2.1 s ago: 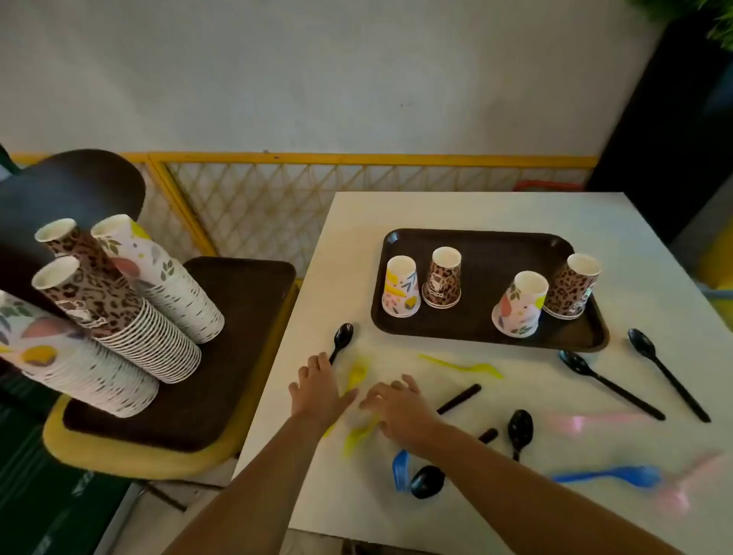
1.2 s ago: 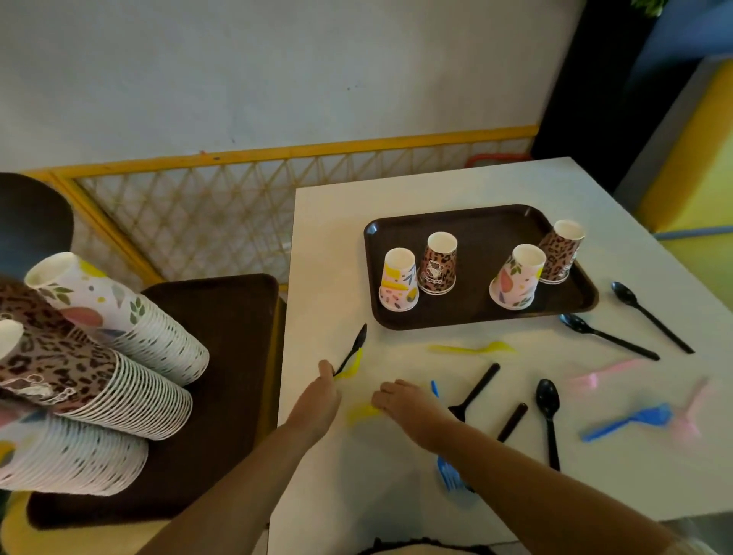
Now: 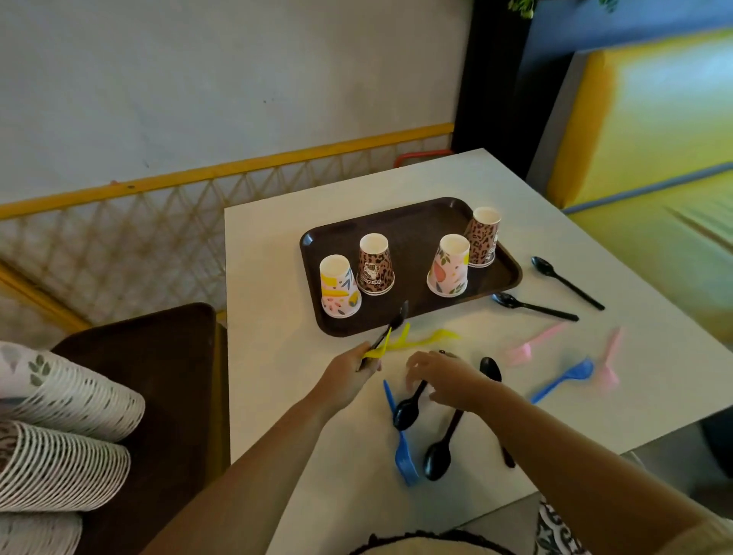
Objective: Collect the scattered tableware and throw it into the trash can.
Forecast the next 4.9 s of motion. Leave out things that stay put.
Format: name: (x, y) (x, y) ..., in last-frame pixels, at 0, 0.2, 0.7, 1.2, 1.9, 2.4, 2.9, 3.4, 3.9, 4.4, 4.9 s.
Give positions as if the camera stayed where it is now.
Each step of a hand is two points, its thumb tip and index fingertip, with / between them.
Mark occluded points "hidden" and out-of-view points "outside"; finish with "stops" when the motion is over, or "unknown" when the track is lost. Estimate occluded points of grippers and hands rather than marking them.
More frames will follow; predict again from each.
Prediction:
black plastic spoon: (384, 335) (386, 332) (409, 397) (411, 403) (419, 392) (424, 389) (407, 323) (402, 293) (408, 286) (428, 297) (448, 303)
yellow plastic fork: (381, 346) (385, 341) (405, 404) (395, 404) (403, 400) (412, 397) (410, 332) (399, 310) (398, 309) (419, 314) (438, 318)
yellow plastic fork: (395, 343) (399, 339) (423, 412) (409, 411) (414, 401) (425, 398) (417, 315) (409, 294) (412, 296) (431, 305) (451, 315)
black plastic spoon: (415, 398) (416, 383) (455, 407) (445, 376) (474, 356) (479, 367) (454, 360) hidden hidden hidden hidden
black plastic spoon: (447, 438) (447, 438) (447, 438) (460, 375) (464, 351) (469, 364) (442, 360) (399, 334) (393, 320) (407, 332) (436, 337)
blue plastic fork: (401, 441) (401, 441) (400, 439) (407, 421) (405, 413) (404, 407) (412, 339) (397, 304) (394, 305) (411, 321) (436, 319)
yellow plastic fork: (426, 340) (426, 340) (426, 340) (426, 340) (426, 340) (426, 340) (426, 340) (426, 340) (428, 340) (429, 366) (493, 363)
black plastic spoon: (497, 406) (497, 406) (497, 406) (497, 406) (497, 406) (497, 406) (497, 406) (497, 406) (497, 406) (497, 406) (503, 383)
left hand: (382, 356)/(382, 363) (389, 348)/(384, 365) (396, 431)/(409, 413) (392, 408)/(386, 401) (387, 391)/(385, 386) (396, 408)/(391, 394) (415, 340)/(414, 356) (404, 320)/(405, 333) (406, 324)/(393, 339) (426, 337)/(417, 339) (448, 343)/(438, 352)
right hand: (427, 387)/(407, 380) (424, 370)/(417, 364) (454, 428)/(437, 399) (458, 373)/(458, 367) (469, 369)/(461, 369) (476, 376)/(461, 385) (443, 374)/(433, 381) (405, 354)/(394, 367) (409, 351)/(415, 339) (443, 386)/(450, 377) (490, 379)/(508, 368)

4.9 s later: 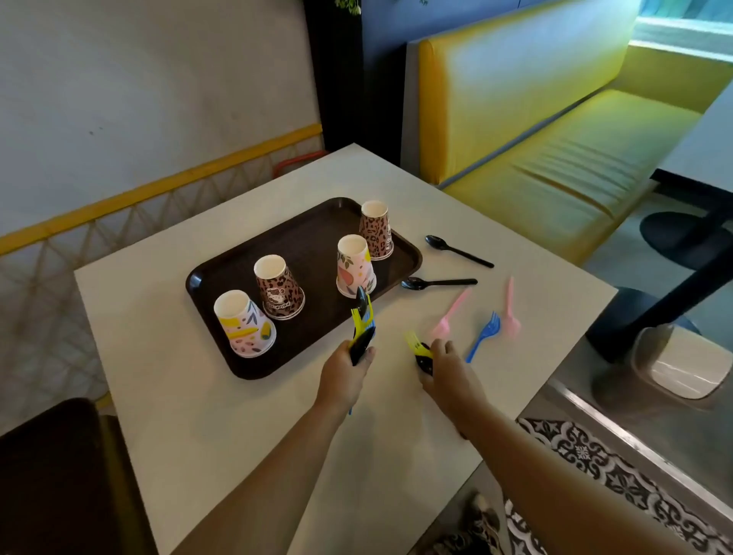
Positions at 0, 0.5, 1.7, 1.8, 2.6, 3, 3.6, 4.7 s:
black plastic spoon: (362, 307) (368, 295) (388, 270) (388, 268) (420, 255) (434, 261) (483, 287) (478, 310)
yellow plastic fork: (357, 324) (366, 312) (387, 283) (389, 283) (422, 272) (436, 278) (478, 297) (469, 323)
yellow plastic fork: (369, 317) (377, 305) (396, 274) (397, 271) (428, 260) (441, 266) hidden hidden
black plastic spoon: (360, 347) (374, 335) (396, 303) (397, 300) (432, 289) (446, 296) (478, 315) (467, 339)
blue plastic fork: (356, 325) (379, 314) (401, 287) (401, 286) (433, 271) (448, 277) hidden hidden
yellow plastic fork: (420, 348) (418, 336) (425, 278) (423, 277) (450, 246) (450, 258) (497, 270) (489, 286)
black plastic spoon: (432, 371) (449, 322) (449, 253) (451, 250) hidden hidden hidden hidden
pink plastic fork: (450, 314) (450, 314) (417, 280) (415, 278) (439, 248) (437, 260) hidden hidden
black plastic spoon: (458, 251) (458, 251) (458, 251) (458, 251) (451, 238) (448, 246) (488, 267) (518, 287)
left hand: (374, 345)/(367, 358) (385, 327)/(384, 343) (404, 296)/(406, 313) (405, 296)/(409, 309) (437, 283)/(437, 297) (455, 290)/(451, 305) (500, 334)/(478, 325) (462, 344)/(452, 339)
right hand: (422, 365)/(434, 347) (422, 333)/(420, 328) (436, 289)/(434, 277) (433, 285)/(431, 271) (456, 251)/(456, 237) (457, 256)/(457, 248) (504, 291)/(491, 285) (525, 291)/(524, 288)

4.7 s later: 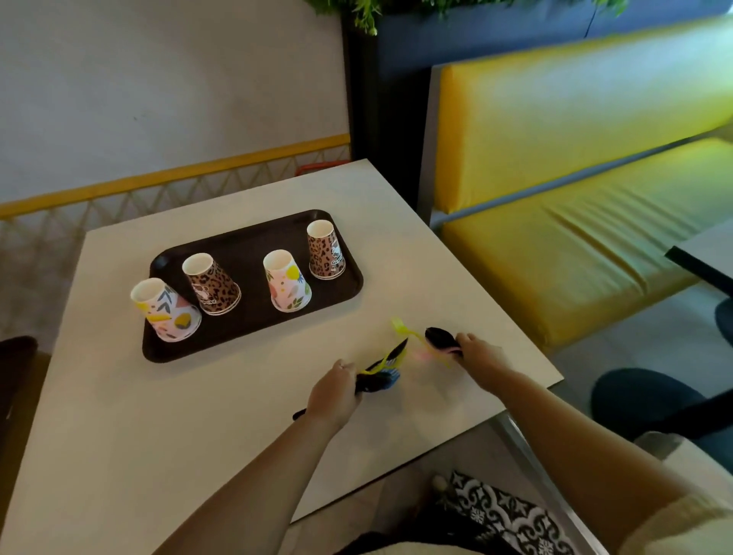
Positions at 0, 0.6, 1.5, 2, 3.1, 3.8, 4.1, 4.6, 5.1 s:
black plastic spoon: (389, 356) (352, 303) (403, 286) (433, 264) (726, 474) hidden hidden hidden hidden
yellow plastic fork: (376, 367) (345, 313) (400, 296) (431, 276) (723, 479) hidden hidden hidden hidden
black plastic spoon: (366, 383) (344, 331) (401, 307) (426, 294) (710, 490) hidden hidden hidden hidden
yellow plastic fork: (410, 334) (394, 320) (404, 332) (420, 334) hidden hidden hidden hidden hidden
black plastic spoon: (451, 343) (433, 340) (420, 349) (491, 324) outside hidden hidden hidden hidden
blue plastic fork: (384, 381) (359, 331) (411, 310) (438, 288) (710, 500) hidden hidden hidden hidden
pink plastic fork: (432, 354) (404, 344) (403, 362) (476, 321) outside hidden hidden hidden hidden
white trash can swing lid: (699, 469) (699, 469) (699, 469) (699, 469) (699, 469) (712, 479) stops
left hand: (358, 386)/(353, 378) (352, 340)/(359, 350) (407, 327)/(388, 325) (433, 304)/(431, 314) (716, 516)/(721, 509) (678, 506)/(683, 516) (668, 491)/(683, 501) (670, 486)/(672, 487) (655, 375)/(637, 351)
right hand: (453, 349)/(458, 345) (438, 341)/(439, 342) (431, 352)/(419, 351) (486, 340)/(484, 343) outside (670, 518)/(664, 519) (670, 507)/(657, 501) (695, 492)/(684, 488) (681, 398)/(658, 383)

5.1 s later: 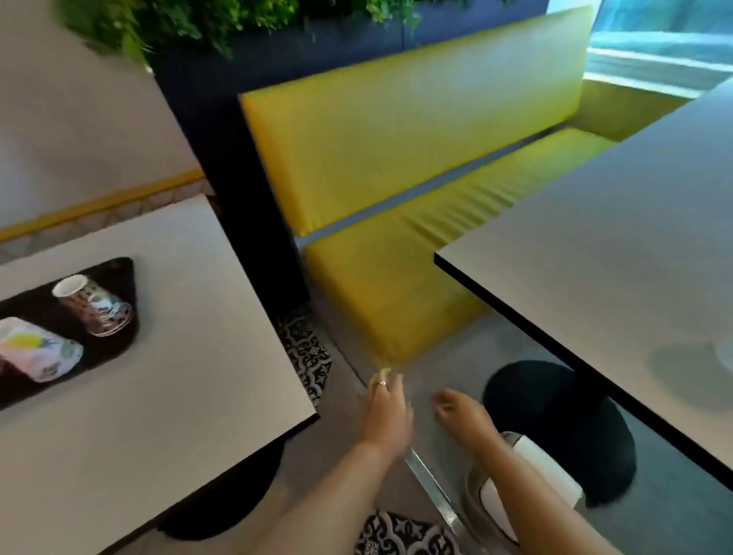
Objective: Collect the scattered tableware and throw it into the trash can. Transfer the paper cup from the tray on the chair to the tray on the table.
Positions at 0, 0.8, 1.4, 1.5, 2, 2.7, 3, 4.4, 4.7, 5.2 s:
left hand: (406, 395)/(399, 369) outside outside outside unknown
right hand: (436, 414)/(426, 399) outside outside outside outside outside outside outside outside outside

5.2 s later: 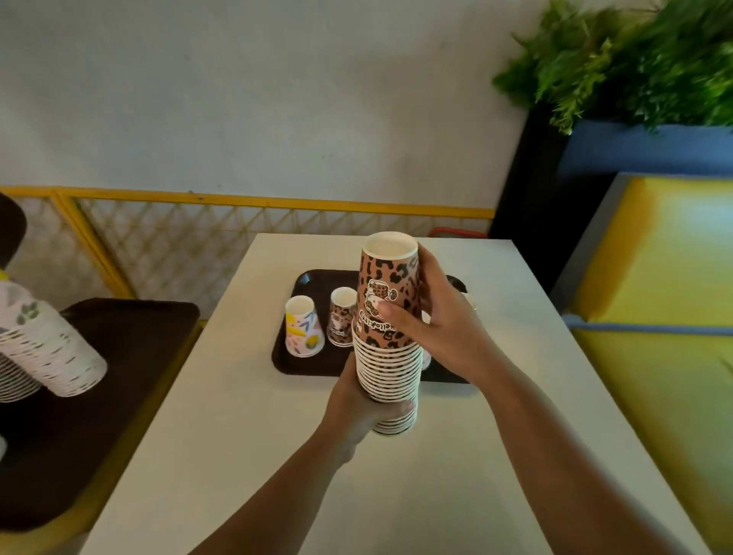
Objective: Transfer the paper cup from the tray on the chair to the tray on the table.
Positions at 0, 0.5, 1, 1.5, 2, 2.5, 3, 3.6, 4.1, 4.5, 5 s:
tall stack of leopard-print paper cups: (387, 334) (427, 331) (431, 357) (425, 365) (411, 345) (416, 342) (422, 356) (414, 351) (417, 348) (424, 357) (423, 359)
few nested leopard-print paper cups: hidden hidden (453, 272) (469, 235) (481, 257) (462, 317) (462, 317) (462, 317) hidden hidden hidden
few nested leopard-print paper cups: hidden hidden hidden hidden hidden hidden (448, 271) (505, 235) (471, 289) stops
few nested leopard-print paper cups: hidden hidden hidden hidden hidden hidden hidden hidden hidden (436, 308) (477, 257)
left hand: (416, 412)/(384, 346) (445, 394)/(418, 342) (451, 391)/(419, 336) (448, 382)/(414, 332) (434, 380)/(405, 339) (440, 377)/(411, 336) (443, 387)/(415, 338) (434, 386)/(408, 339) (441, 386)/(415, 340) (446, 390)/(418, 338) (449, 388)/(415, 346)
right hand: (374, 303)/(398, 236) (428, 288)/(443, 250) (443, 269)/(457, 241) (471, 222)/(480, 213) (475, 250)/(501, 238) (453, 296)/(485, 279) (431, 292)/(446, 264) (508, 241)/(527, 238) (464, 287)/(488, 266) (428, 315)/(446, 284) (479, 252)/(488, 243)

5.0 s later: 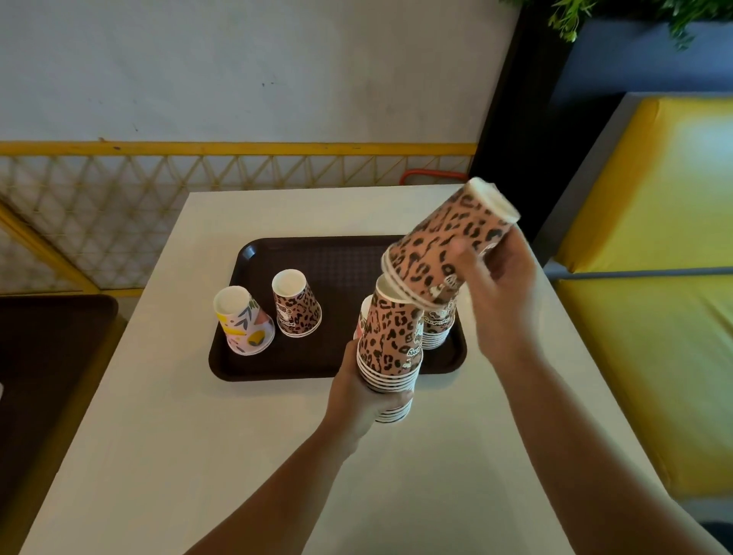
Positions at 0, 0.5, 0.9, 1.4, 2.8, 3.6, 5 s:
tall stack of leopard-print paper cups: (391, 349) (386, 343) (390, 348) (383, 366) (390, 373) (389, 348) (391, 344)
few nested leopard-print paper cups: (449, 245) (442, 282) (441, 287) hidden hidden hidden hidden
few nested leopard-print paper cups: hidden hidden (392, 319) (421, 274) hidden hidden hidden
few nested leopard-print paper cups: hidden hidden hidden hidden (418, 293) (440, 278) hidden
right hand: (451, 242)/(464, 220) (433, 277)/(468, 242) (375, 335)/(404, 281) (407, 280)/(432, 247) (404, 287)/(427, 255) (429, 270)/(466, 234) (438, 240)/(484, 205)

